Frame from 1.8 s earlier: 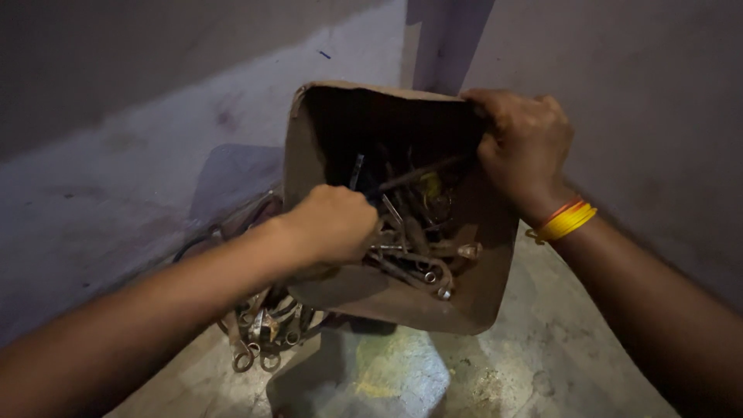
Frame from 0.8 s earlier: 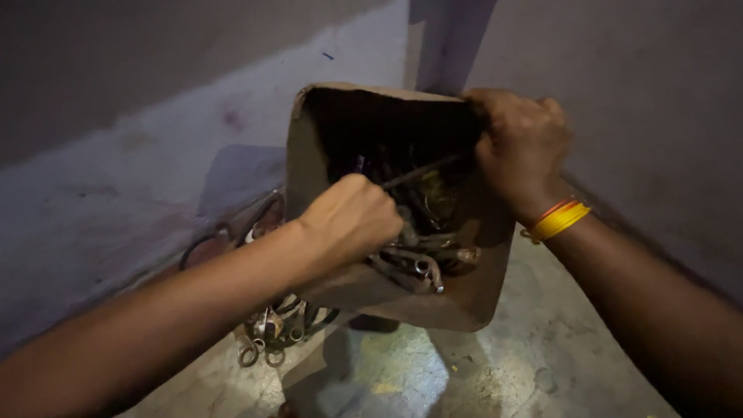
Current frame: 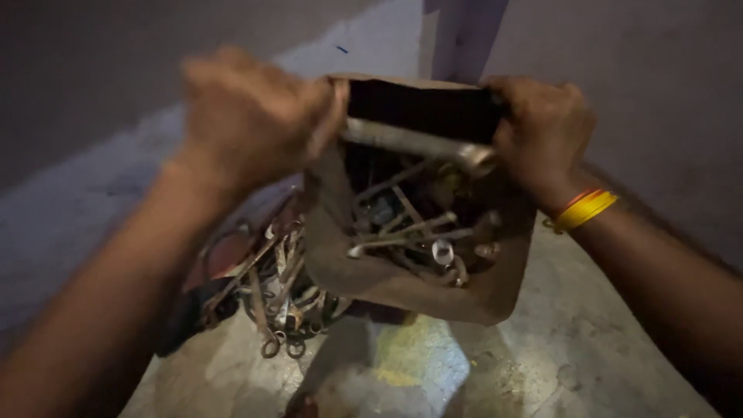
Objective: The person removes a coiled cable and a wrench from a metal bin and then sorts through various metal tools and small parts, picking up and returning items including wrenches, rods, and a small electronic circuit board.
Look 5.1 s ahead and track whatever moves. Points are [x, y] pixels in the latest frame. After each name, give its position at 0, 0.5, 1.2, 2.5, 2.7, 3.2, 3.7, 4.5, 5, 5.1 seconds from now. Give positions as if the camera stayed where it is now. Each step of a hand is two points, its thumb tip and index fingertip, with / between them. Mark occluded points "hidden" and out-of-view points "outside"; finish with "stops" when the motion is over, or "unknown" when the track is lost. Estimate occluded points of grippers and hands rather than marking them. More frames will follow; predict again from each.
square metal bin: [420, 200] [432, 190] [426, 189] [416, 193] [421, 192] [428, 190] [426, 187] [417, 194] stops
large ring wrench: [389, 139] [261, 183] [233, 276] hidden hidden [200, 293] stops
rusty pliers: hidden hidden [384, 220] [387, 209] [376, 204] [235, 225] [242, 259] [260, 271] stops
left hand: [337, 109]/[294, 139] [187, 145]/[179, 149] [249, 234]/[241, 225] [396, 188]/[387, 182] [381, 147]/[358, 156] [193, 129]/[150, 150] [247, 190]/[224, 198] [336, 117]/[341, 101] [437, 246]/[441, 239] [443, 246]/[446, 236]
right hand: [513, 112]/[490, 91] [512, 107]/[487, 84] [511, 103]/[487, 85] [504, 104]/[479, 86] [503, 103]/[481, 83] [501, 102]/[486, 80] [501, 97]/[485, 81] [498, 100]/[480, 85] stops

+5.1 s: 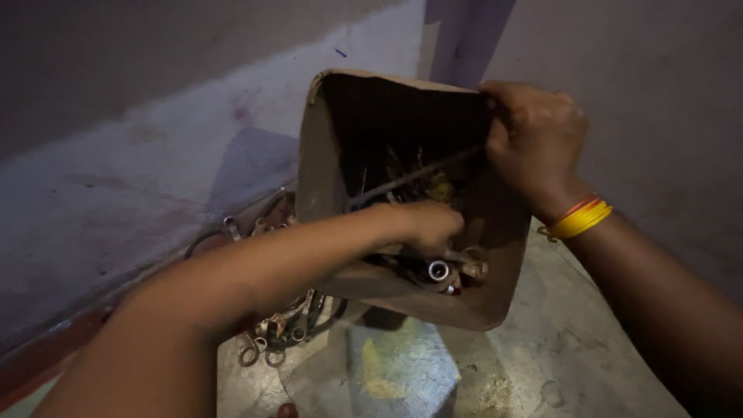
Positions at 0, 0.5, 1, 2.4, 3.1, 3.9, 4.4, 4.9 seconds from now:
slim ring wrench: [418, 250] [419, 250] [433, 211] hidden hidden hidden hidden hidden
slim steel wrench: [402, 247] [402, 247] [402, 247] [402, 247] [404, 156] [206, 306] stops
left hand: [440, 253]/[443, 243] [472, 259]/[449, 249] [472, 135]/[475, 166] [429, 205]/[431, 193] [432, 99]/[423, 132] [245, 202]/[242, 188] [305, 92]/[295, 74] [421, 276]/[428, 266]

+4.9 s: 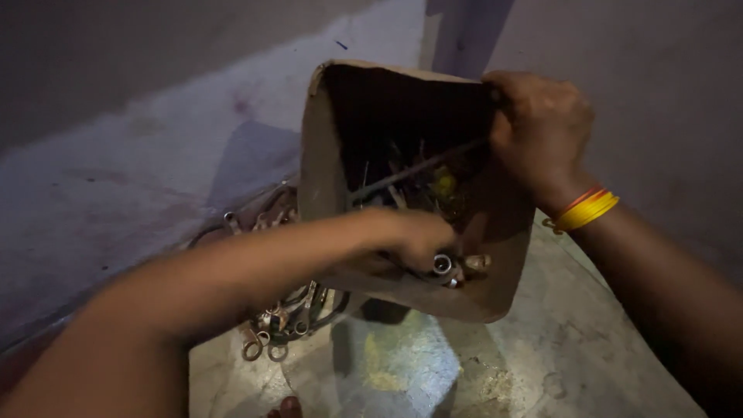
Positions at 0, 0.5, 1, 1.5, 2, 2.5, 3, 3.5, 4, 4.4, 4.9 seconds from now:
long deep-ring wrench: [423, 242] [429, 224] [436, 132] [230, 179] [243, 261] hidden hidden hidden hidden hidden hidden
long bent metal rod: [410, 172] [410, 172] [410, 172] [410, 172] [410, 172] [410, 172] [421, 169] [431, 166] [403, 202] [411, 199] [416, 229]
left hand: [429, 269]/[436, 259] [444, 228]/[446, 223] [428, 41]/[403, 36] [229, 64]/[212, 71] [275, 203]/[269, 178] [385, 89]/[379, 73] [407, 174]/[409, 167] [446, 185]/[440, 181] [429, 209]/[429, 200] [424, 206]/[416, 192] [414, 229]/[412, 222]

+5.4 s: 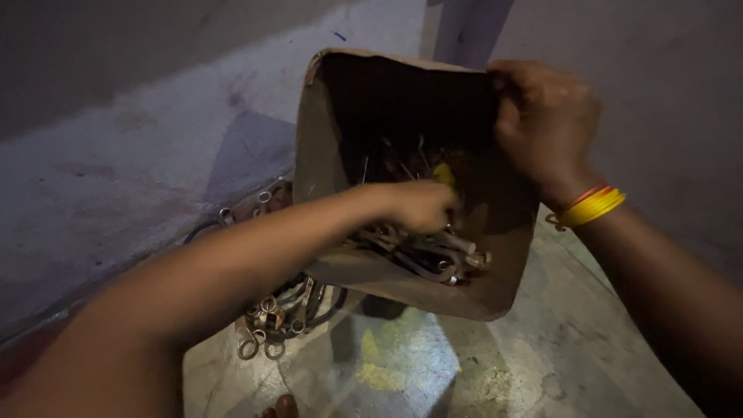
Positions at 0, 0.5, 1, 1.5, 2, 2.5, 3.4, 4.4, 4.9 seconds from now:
square metal bin: [414, 186] [414, 180] [419, 186] [418, 190] [428, 178] [447, 174] [432, 178] [421, 187] [435, 180]
long rusty pincer tongs: [409, 248] [416, 248] [410, 238] [422, 201] [360, 113] [120, 144] [256, 246] hidden hidden
long bent metal rod: [418, 229] [418, 229] [418, 229] [418, 229] [418, 229] [418, 229] [418, 229] [415, 173] [259, 159]
left hand: [436, 222]/[444, 224] [452, 241]/[454, 240] [428, 232]/[441, 224] [430, 124]/[441, 123] outside outside [237, 138]/[245, 130] [443, 174]/[416, 173] outside/[294, 1]
right hand: [516, 91]/[496, 75] [516, 90]/[500, 73] [516, 90]/[501, 71] [514, 85]/[499, 62] [520, 81]/[509, 52] [522, 86]/[511, 56] [523, 85]/[509, 66] [518, 91]/[504, 71] [523, 76]/[515, 63]

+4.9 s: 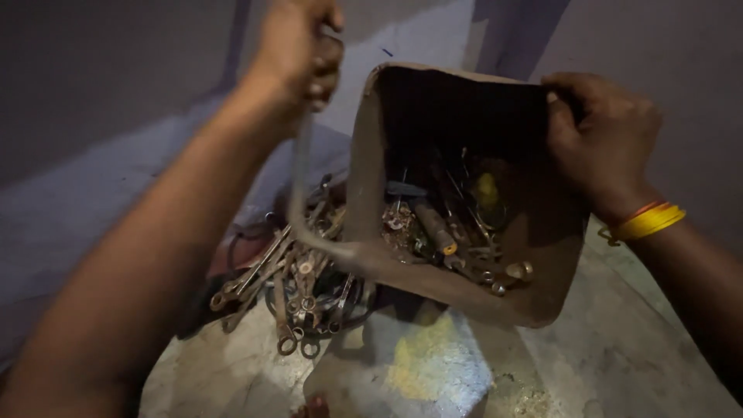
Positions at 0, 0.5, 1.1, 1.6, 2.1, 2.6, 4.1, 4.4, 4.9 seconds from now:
square metal bin: [467, 195] [465, 194] [463, 197] [457, 200] [453, 198] [450, 197] [468, 192] [467, 195] [460, 195]
long bent metal rod: [302, 168] [263, 195] [278, 245] stops
thick cylindrical metal tool: [434, 228] [434, 228] [434, 228] [434, 228] [424, 239] [388, 231] [292, 85] [260, 138] [286, 214]
left hand: outside/[340, 29] [301, 132]/[306, 154] [306, 170]/[306, 180] [438, 224]/[440, 214] [415, 255]/[421, 246] [380, 244]/[399, 233] [257, 102]/[256, 67] [247, 150]/[240, 123] [278, 223]/[272, 220]
right hand: [558, 95]/[549, 82] [546, 98]/[542, 84] [545, 101]/[542, 89] [548, 106]/[538, 92] [547, 108]/[539, 95] [545, 109]/[537, 97] [560, 97]/[556, 85] [555, 100]/[556, 85] [554, 99]/[550, 88]

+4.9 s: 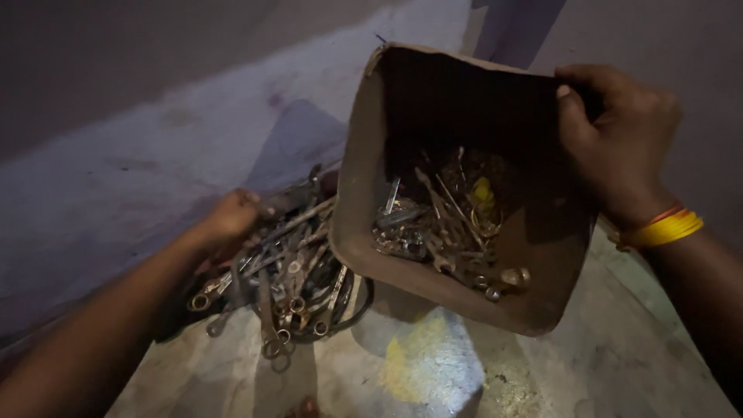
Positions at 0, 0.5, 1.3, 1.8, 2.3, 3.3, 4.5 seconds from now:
square metal bin: [464, 188] [460, 183] [447, 197] [447, 200] [451, 203] [441, 210] [435, 213]
thick cylindrical metal tool: [279, 204] [259, 221] stops
small green circuit board: [401, 216] [401, 216] [405, 217] [407, 218] [460, 211] [465, 230] [480, 182]
left hand: [270, 213]/[263, 210] [264, 183]/[257, 164] [418, 234]/[424, 229] [412, 221]/[415, 216] [438, 220]/[424, 202] [415, 229]/[417, 218] [423, 186]/[430, 184]
right hand: [570, 87]/[566, 75] [566, 82]/[561, 70] [548, 108]/[546, 95] [555, 110]/[550, 97] [560, 99]/[558, 86] [547, 101]/[545, 87] [529, 115]/[537, 95]

